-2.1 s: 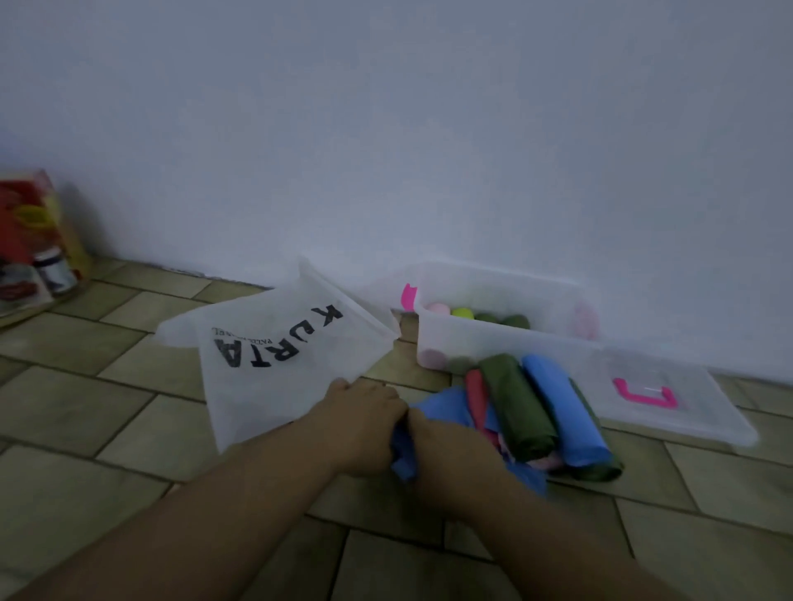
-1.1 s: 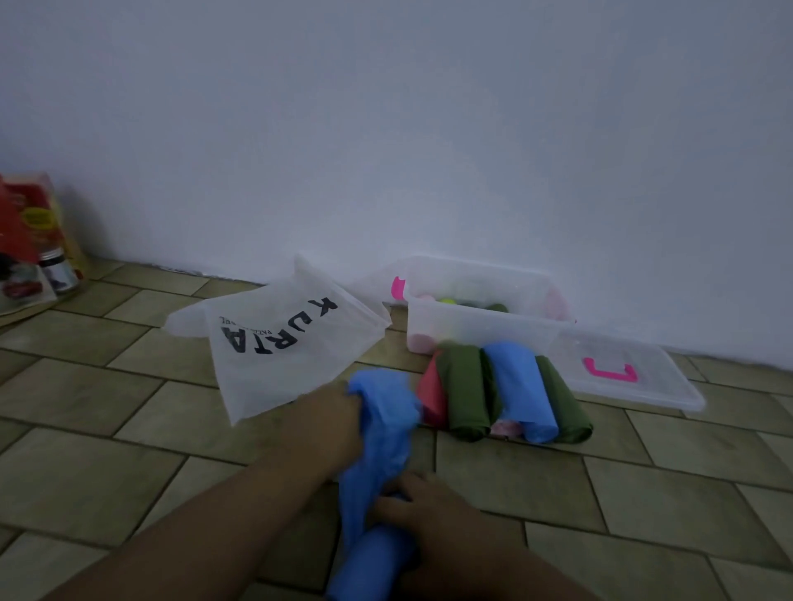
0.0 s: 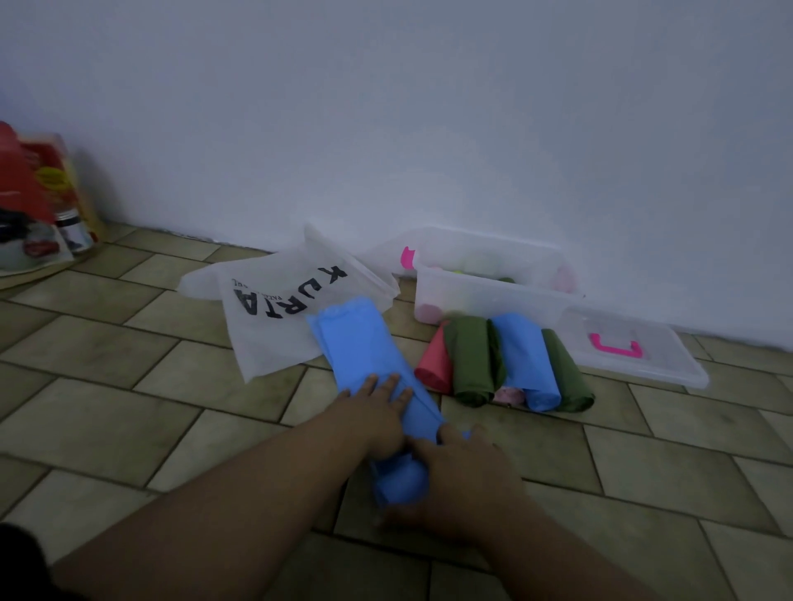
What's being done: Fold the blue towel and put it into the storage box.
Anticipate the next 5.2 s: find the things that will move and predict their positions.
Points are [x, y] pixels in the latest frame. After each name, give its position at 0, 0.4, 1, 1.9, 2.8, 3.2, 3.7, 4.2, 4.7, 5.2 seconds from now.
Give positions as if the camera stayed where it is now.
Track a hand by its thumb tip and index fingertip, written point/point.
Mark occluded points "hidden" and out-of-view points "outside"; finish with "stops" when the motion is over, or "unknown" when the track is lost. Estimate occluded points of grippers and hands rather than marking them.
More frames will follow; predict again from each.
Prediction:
blue towel: [387, 397] [393, 419] [385, 400] [381, 417] [388, 416] [395, 433] [395, 421] [408, 429] [541, 232] [514, 272]
left hand: [413, 434]/[410, 380] [415, 438]/[410, 378] [421, 487]/[403, 449] [426, 491]/[413, 445] [396, 451]/[393, 404] [397, 468]/[392, 411] [395, 428]/[353, 393] [424, 413]/[400, 394] [471, 252]/[449, 229] [457, 264]/[448, 250]
right hand: [378, 518]/[399, 443] [457, 474]/[420, 452] [431, 443]/[407, 419] [442, 447]/[414, 417] [407, 446]/[395, 414] [403, 447]/[389, 414] [404, 421]/[415, 407] [401, 432]/[409, 424] [545, 234]/[561, 217] [517, 281]/[541, 262]

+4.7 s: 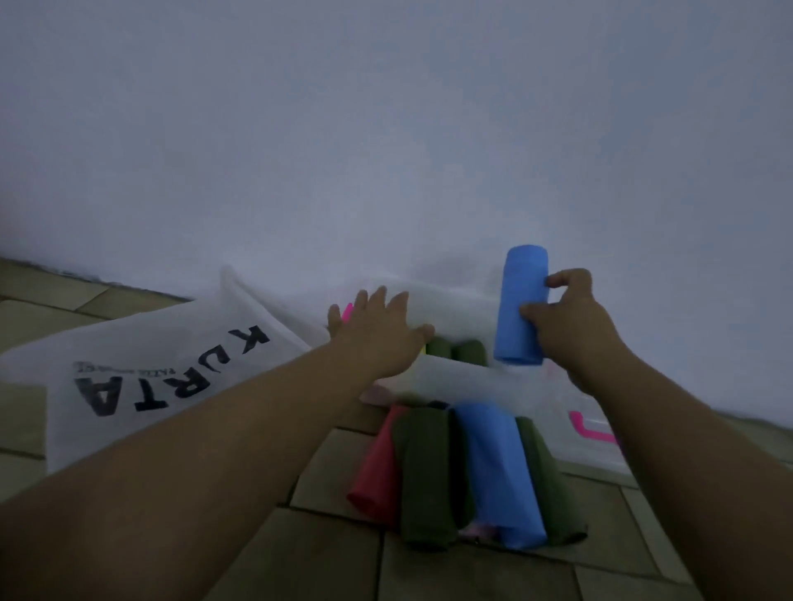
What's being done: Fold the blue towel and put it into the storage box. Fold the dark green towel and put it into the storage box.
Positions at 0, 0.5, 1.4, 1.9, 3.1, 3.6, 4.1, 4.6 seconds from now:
blue towel: [520, 306] [485, 343] [487, 359] [501, 367] [514, 413] stops
dark green towel: [430, 476] [430, 476] [430, 476] [430, 476] [335, 567] [336, 555] [344, 596] outside
left hand: [430, 321]/[403, 286] [413, 333]/[402, 309] [445, 344]/[408, 315] [441, 367]/[404, 320] [322, 561]/[306, 536] [306, 528]/[302, 516] [317, 541]/[310, 502] [365, 546]/[354, 528]
right hand: [524, 303]/[543, 282] [487, 350]/[514, 325] [495, 375]/[503, 368] [490, 355]/[500, 340] outside/[345, 556] outside/[335, 553] outside outside/[318, 600]

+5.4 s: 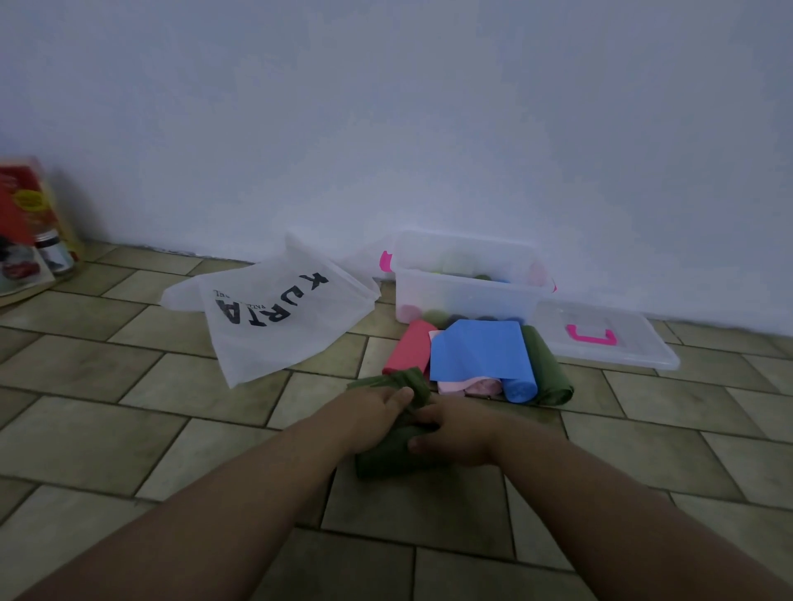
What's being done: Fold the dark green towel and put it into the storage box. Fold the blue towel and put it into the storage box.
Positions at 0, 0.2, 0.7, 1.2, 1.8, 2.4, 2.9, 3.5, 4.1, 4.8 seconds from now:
dark green towel: [399, 430] [404, 427] [406, 437] [404, 437] [388, 446] [473, 248] [413, 260] stops
blue towel: [486, 354] [486, 354] [486, 354] [486, 354] [486, 354] [486, 354] [486, 354] [486, 354] [472, 355] [409, 471]
left hand: [409, 388]/[406, 399] [402, 402]/[411, 374] [393, 438]/[400, 410] [391, 423]/[387, 403] [401, 410]/[386, 409] [424, 254]/[384, 237] [420, 264]/[389, 244] [400, 363]/[380, 319] [397, 425]/[374, 369] [401, 433]/[410, 435]
right hand: [403, 440]/[398, 422] [401, 435]/[399, 428] [428, 458]/[415, 425] [415, 446]/[402, 422] [397, 444]/[402, 428] [478, 245]/[474, 247] [417, 271]/[428, 281] [515, 332]/[523, 332] [491, 350]/[508, 347] [394, 511]/[413, 413]

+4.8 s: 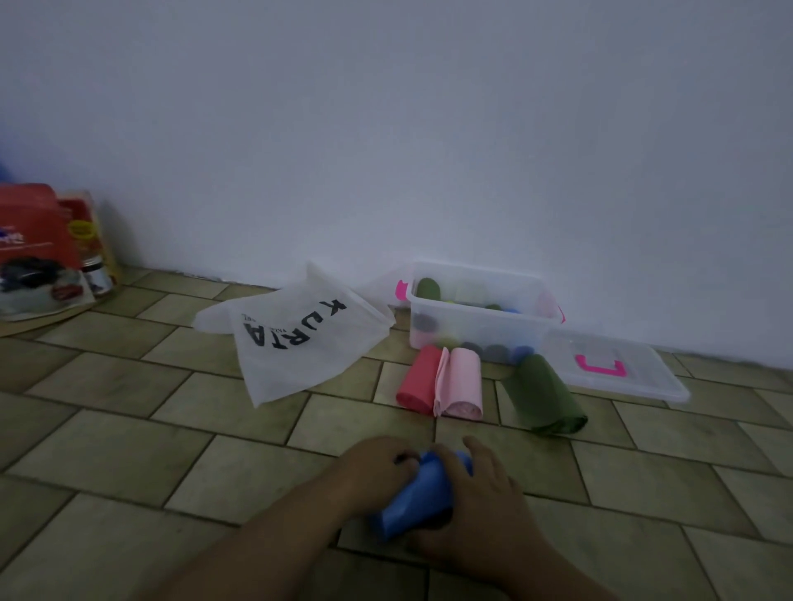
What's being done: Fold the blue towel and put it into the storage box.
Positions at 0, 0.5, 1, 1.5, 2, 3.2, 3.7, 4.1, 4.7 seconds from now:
blue towel: [423, 493] [402, 453] [413, 456] [408, 465] [402, 468] [423, 464] [405, 474] [460, 396] [449, 289]
left hand: [415, 456]/[423, 458] [401, 393]/[402, 380] [395, 455]/[404, 421] [405, 461]/[412, 421] [407, 438]/[409, 398] [413, 452]/[412, 434] [407, 427]/[371, 411] [449, 344]/[427, 328] [446, 298]/[412, 277]
right hand: [409, 531]/[427, 436] [398, 472]/[412, 419] [394, 511]/[415, 429] [432, 491]/[407, 460] [430, 483]/[403, 459] [428, 471]/[417, 437] [409, 475]/[418, 463] [460, 390]/[458, 390] [446, 301]/[454, 299]

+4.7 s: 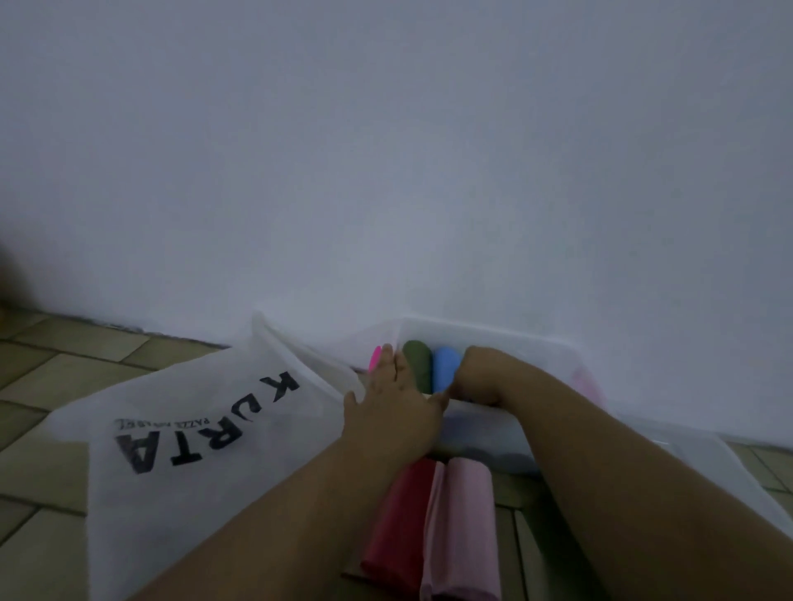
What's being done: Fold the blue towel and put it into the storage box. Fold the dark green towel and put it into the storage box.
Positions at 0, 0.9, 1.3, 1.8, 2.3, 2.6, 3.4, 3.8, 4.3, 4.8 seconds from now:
blue towel: [446, 369] [456, 383] stops
dark green towel: [560, 545] [566, 573] outside outside outside outside outside outside [523, 372] [474, 378]
left hand: [442, 386]/[394, 347] outside/[357, 578] outside/[350, 576] outside outside/[342, 575] outside/[343, 568] outside/[307, 597] outside/[394, 574] [451, 378]/[401, 329] [453, 382]/[406, 335]
right hand: [442, 388]/[454, 380] [565, 586]/[585, 567] outside outside outside outside outside outside [533, 372]/[549, 360] [481, 387]/[494, 376]

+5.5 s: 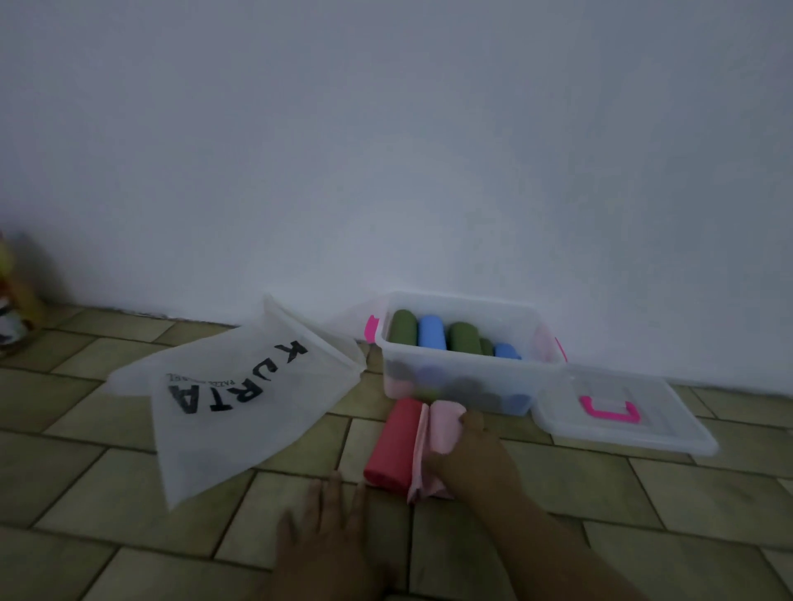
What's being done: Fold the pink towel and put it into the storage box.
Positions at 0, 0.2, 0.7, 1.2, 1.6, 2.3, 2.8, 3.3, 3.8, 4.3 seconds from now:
light pink towel: [439, 444] [447, 513] [440, 499] outside [404, 586] [400, 585] [392, 564] [401, 578] [510, 318] [479, 336]
left hand: [393, 556]/[360, 475] [390, 561]/[357, 476] [421, 474]/[447, 499] [396, 553]/[361, 486] [385, 547]/[352, 479] [409, 568]/[401, 509] [376, 515]/[348, 470] [403, 528]/[386, 497] [439, 329]/[401, 290] [434, 340]/[400, 302]
right hand: [423, 453]/[460, 413] [451, 513]/[479, 459] [455, 513]/[450, 472] outside/[398, 561] outside/[409, 590] [410, 591]/[396, 539] [408, 583]/[403, 541] [386, 580]/[406, 578] [507, 315]/[523, 309] [476, 344]/[492, 342]

